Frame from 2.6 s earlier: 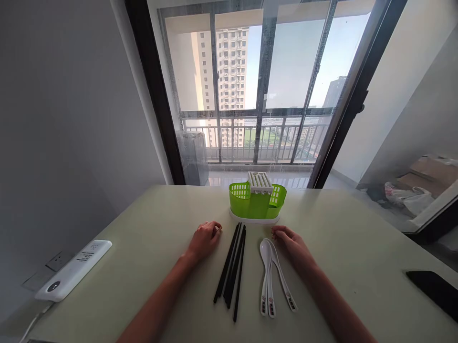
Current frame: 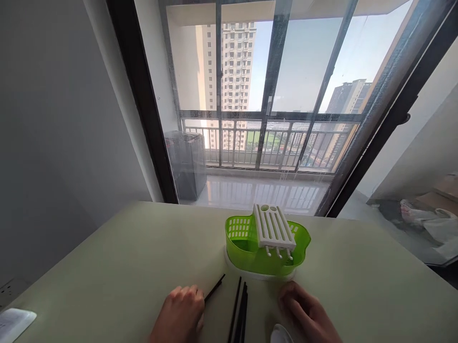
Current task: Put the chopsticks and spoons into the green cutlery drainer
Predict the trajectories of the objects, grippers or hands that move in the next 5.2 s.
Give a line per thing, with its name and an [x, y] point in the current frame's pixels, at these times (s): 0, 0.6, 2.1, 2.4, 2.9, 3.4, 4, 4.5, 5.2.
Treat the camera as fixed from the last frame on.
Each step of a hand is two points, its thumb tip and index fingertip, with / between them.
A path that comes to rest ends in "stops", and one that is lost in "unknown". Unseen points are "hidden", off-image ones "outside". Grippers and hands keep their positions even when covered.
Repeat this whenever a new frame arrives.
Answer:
pair of black chopsticks: [199, 305] [199, 286] [219, 246] [245, 263] [257, 262] [259, 264] [258, 266] [254, 261] [218, 220]
left hand: [191, 308]/[199, 318] [195, 283]/[200, 297] [221, 249]/[219, 244] [232, 242]/[230, 242] [236, 243]/[238, 246] [240, 246]/[241, 249] [243, 249]/[244, 253] [247, 252]/[245, 255] [208, 208]/[203, 212]
right hand: [286, 293]/[282, 306] [284, 294]/[282, 305] [286, 294]/[282, 306] [286, 296]/[282, 305] [314, 294]/[297, 286] [313, 298]/[297, 287] [307, 298]/[296, 288] [301, 291]/[294, 289] [304, 295]/[299, 292]

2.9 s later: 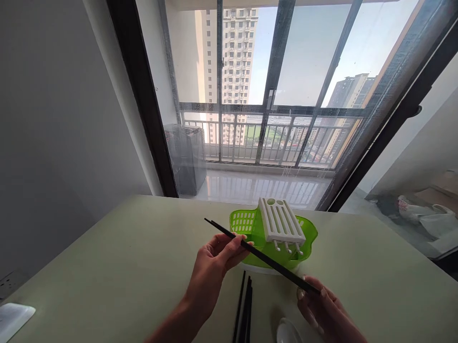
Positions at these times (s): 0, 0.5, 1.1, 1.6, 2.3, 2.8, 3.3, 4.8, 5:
pair of black chopsticks: [260, 255] [263, 258] [262, 259] [258, 255] [225, 214] [247, 200] [252, 209] [256, 209] [256, 209]
pair of black chopsticks: [238, 312] [238, 312] [238, 312] [238, 312] [238, 312] [238, 312] [238, 312] [238, 312] [239, 324]
left hand: [242, 237]/[243, 240] [245, 239]/[246, 243] [249, 242]/[250, 247] [253, 246]/[250, 249] [215, 199]/[208, 204] [257, 198]/[249, 195] [258, 201]/[254, 200] [236, 292]/[236, 300] [242, 301]/[242, 307]
right hand: [320, 288]/[301, 279] [319, 291]/[301, 280] [313, 291]/[301, 281] [306, 284]/[297, 282] [309, 288]/[304, 285] [307, 284]/[301, 284] stops

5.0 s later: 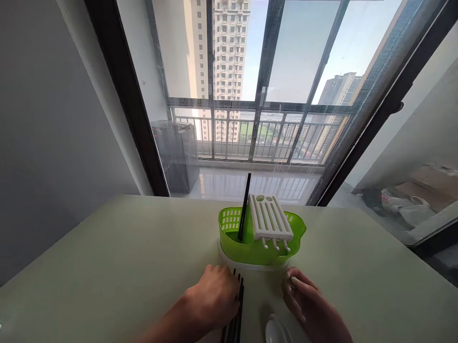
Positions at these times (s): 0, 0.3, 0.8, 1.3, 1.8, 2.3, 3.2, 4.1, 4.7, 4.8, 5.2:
pair of black chopsticks: [228, 325] [229, 329] [232, 316] [231, 307] [268, 283] [264, 247] stops
left hand: [231, 301]/[232, 307] [231, 303]/[232, 300] [237, 308]/[236, 308] [231, 303]/[233, 316] [271, 255]/[272, 270] [254, 223]/[254, 227] [258, 228]/[259, 223] [259, 229]/[258, 224] [257, 226]/[254, 223] stops
right hand: [294, 279]/[285, 282] [294, 281]/[285, 281] [294, 280]/[285, 280] [294, 281]/[285, 281] [294, 283]/[284, 282] [305, 288]/[286, 285] [301, 288]/[291, 290] [299, 290]/[286, 285] [300, 291]/[293, 294] [300, 293]/[295, 297] [298, 292]/[296, 298]

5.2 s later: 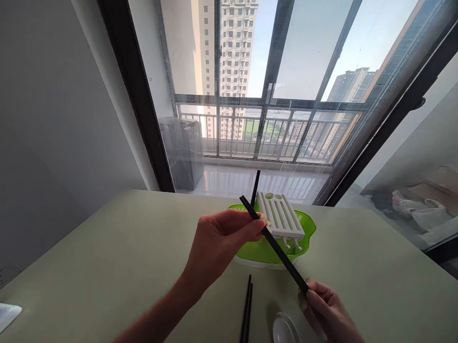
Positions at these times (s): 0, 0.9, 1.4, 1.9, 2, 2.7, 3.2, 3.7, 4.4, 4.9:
pair of black chopsticks: [275, 244] [274, 244] [275, 243] [275, 243] [273, 242] [220, 190] [243, 201] [247, 205] stops
left hand: [267, 223]/[263, 220] [266, 225]/[263, 222] [267, 225]/[263, 223] [268, 224]/[264, 223] [265, 222]/[263, 221] [217, 183]/[213, 177] [253, 188]/[248, 183] [258, 192]/[255, 189] [249, 188]/[248, 186] [255, 283]/[242, 291]
right hand: [306, 290]/[303, 296] [306, 284]/[302, 289] [305, 286]/[305, 293] [305, 291]/[301, 293] [308, 289]/[301, 286] [311, 287]/[299, 274] stops

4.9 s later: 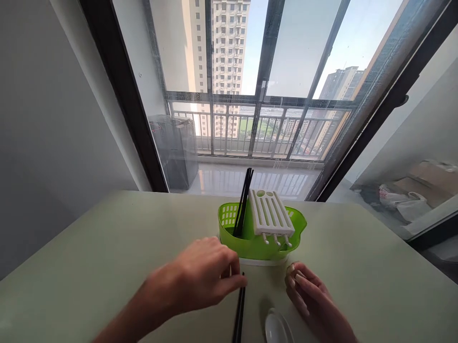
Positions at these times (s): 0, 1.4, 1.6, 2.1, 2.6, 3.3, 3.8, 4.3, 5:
pair of black chopsticks: [240, 312] [247, 298] [265, 288] [264, 240] [269, 246] [271, 249] [271, 248] [271, 247] [269, 243]
left hand: [246, 283]/[233, 291] [248, 296]/[250, 304] [281, 271]/[278, 268] [247, 212]/[245, 212] [250, 215]/[248, 214] [253, 220]/[253, 222] [254, 221]/[254, 224] [255, 222]/[254, 222] [255, 225]/[255, 220]
right hand: [298, 278]/[290, 274] [297, 276]/[290, 274] [296, 278]/[290, 274] [314, 282]/[298, 276] [322, 305]/[306, 292] [324, 304]/[306, 290] [321, 301]/[306, 287] [320, 293]/[305, 282] [306, 281]/[306, 283]

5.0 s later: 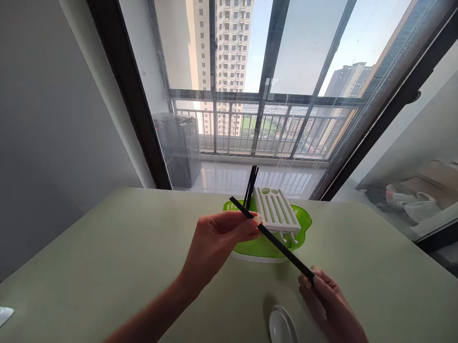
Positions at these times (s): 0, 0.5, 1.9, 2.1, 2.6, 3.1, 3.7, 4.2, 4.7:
pair of black chopsticks: [273, 239] [273, 239] [202, 179] [225, 191] [238, 201] [242, 198] stops
left hand: [261, 221]/[261, 216] [259, 219]/[259, 214] [200, 170]/[193, 166] [231, 185]/[225, 178] [251, 190]/[246, 187] [245, 188]/[239, 184] [275, 320]/[273, 305] [275, 322]/[271, 316] [281, 330]/[277, 320]
right hand: [310, 278]/[309, 280] [311, 280]/[309, 278] [305, 270]/[300, 277] [306, 270]/[300, 277] [305, 269]/[301, 276] [304, 271]/[301, 275] [302, 267]/[298, 278] stops

